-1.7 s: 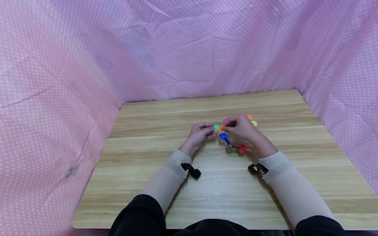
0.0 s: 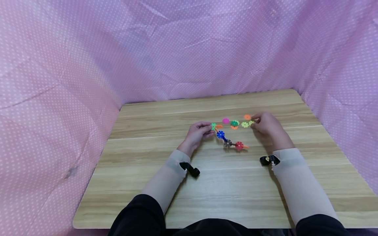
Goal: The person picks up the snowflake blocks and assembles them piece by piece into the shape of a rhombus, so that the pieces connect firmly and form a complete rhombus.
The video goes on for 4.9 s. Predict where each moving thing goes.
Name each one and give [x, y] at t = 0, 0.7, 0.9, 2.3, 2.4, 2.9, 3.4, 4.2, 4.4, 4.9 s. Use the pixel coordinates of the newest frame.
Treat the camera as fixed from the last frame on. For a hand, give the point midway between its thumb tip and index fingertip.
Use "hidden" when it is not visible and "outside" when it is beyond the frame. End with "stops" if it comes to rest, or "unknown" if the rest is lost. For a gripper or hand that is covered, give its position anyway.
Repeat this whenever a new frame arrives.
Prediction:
yellow snowflake block: [251, 123] [248, 123] [241, 120] [227, 127] [227, 127] [225, 128] stops
dark green snowflake block: [234, 123] [234, 123] [234, 123] hidden hidden hidden [234, 124] [242, 127] [240, 125] [232, 123]
right hand: [252, 122] [250, 122] [243, 120] [228, 127] [228, 127] [227, 128] [238, 124] [243, 128] [242, 127] [235, 124]

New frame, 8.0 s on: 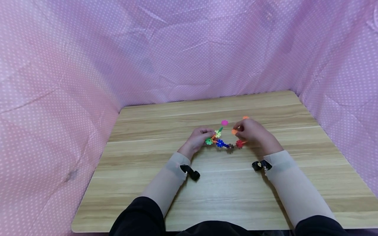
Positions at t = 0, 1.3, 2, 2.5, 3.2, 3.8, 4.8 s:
yellow snowflake block: [218, 134] [218, 136] [217, 137] [217, 139] [218, 138] [215, 144] [214, 144]
dark green snowflake block: [221, 130] [221, 132] [220, 134] [221, 135] [221, 135] [217, 139] [216, 139]
orange snowflake block: [234, 132] [226, 129] [225, 131] [226, 133] [226, 132] [220, 135] [219, 135]
right hand: [234, 133] [226, 127] [225, 129] [225, 130] [225, 130] [221, 131] [247, 127]

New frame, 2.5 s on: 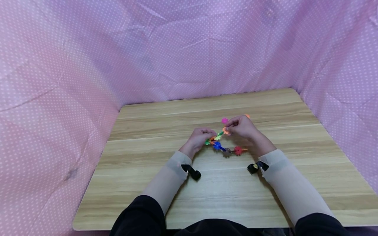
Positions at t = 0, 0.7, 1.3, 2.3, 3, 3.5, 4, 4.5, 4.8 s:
dark green snowflake block: [221, 133] [221, 133] [217, 138] stops
orange snowflake block: [226, 131] [226, 131] [220, 134] stops
yellow snowflake block: hidden hidden [249, 124] [247, 125] [231, 125] [224, 129] stops
right hand: [225, 128] [225, 128] [222, 129] [247, 125] [233, 125] [225, 129] [223, 131] [223, 131] [239, 121]

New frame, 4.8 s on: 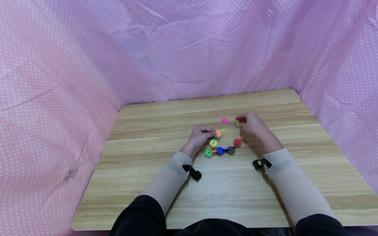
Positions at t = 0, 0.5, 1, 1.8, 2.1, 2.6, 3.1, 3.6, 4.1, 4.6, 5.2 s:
orange snowflake block: [246, 118] [246, 119] [249, 124] [236, 126] [230, 130] [229, 131] stops
right hand: [238, 121] [247, 123] [248, 125] [237, 125] [231, 128] [230, 130] [227, 132] [234, 124] [241, 124] [243, 128] [237, 128]

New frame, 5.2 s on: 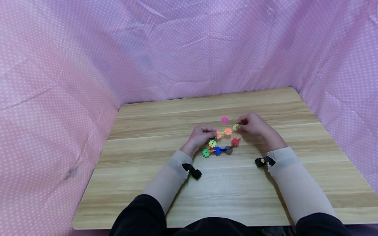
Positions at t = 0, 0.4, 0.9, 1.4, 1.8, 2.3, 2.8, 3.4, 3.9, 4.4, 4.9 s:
yellow snowflake block: [236, 127] [234, 128] [231, 128] [232, 130] [232, 133] [231, 133] stops
pink snowflake block: [224, 120] [224, 120] [224, 120] [224, 120] [228, 122] [234, 128] [235, 129] [236, 130] [234, 132] stops

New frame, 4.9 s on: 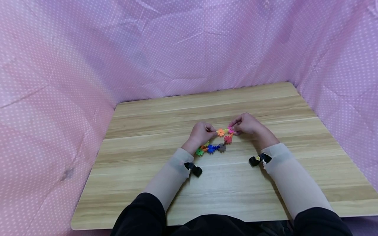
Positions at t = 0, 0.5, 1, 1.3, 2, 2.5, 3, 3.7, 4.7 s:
multicolored snowflake block assembly: [214, 143] [215, 143] [215, 143] [216, 144] [215, 144] [215, 144] [215, 144] [220, 145] [220, 152]
yellow snowflake block: hidden [207, 144] [207, 144] [207, 144] [207, 144] [206, 145] [208, 145] [213, 150] [217, 159]
orange snowflake block: hidden hidden hidden hidden hidden hidden hidden [214, 141] [211, 150]
orange snowflake block: [221, 132] [220, 132] [220, 132] [220, 131] [220, 131] [220, 132] [220, 131] [220, 132] [213, 140]
yellow snowflake block: [226, 130] [225, 130] [225, 129] [225, 129] [225, 129] [225, 130] [225, 128] [223, 129] [213, 135]
pink snowflake block: [231, 130] [230, 129] [229, 128] [230, 129] [230, 128] [230, 128] [229, 127] [225, 125] [215, 131]
right hand: [231, 128] [230, 128] [229, 127] [229, 126] [229, 126] [228, 126] [230, 123] [227, 134] [218, 139]

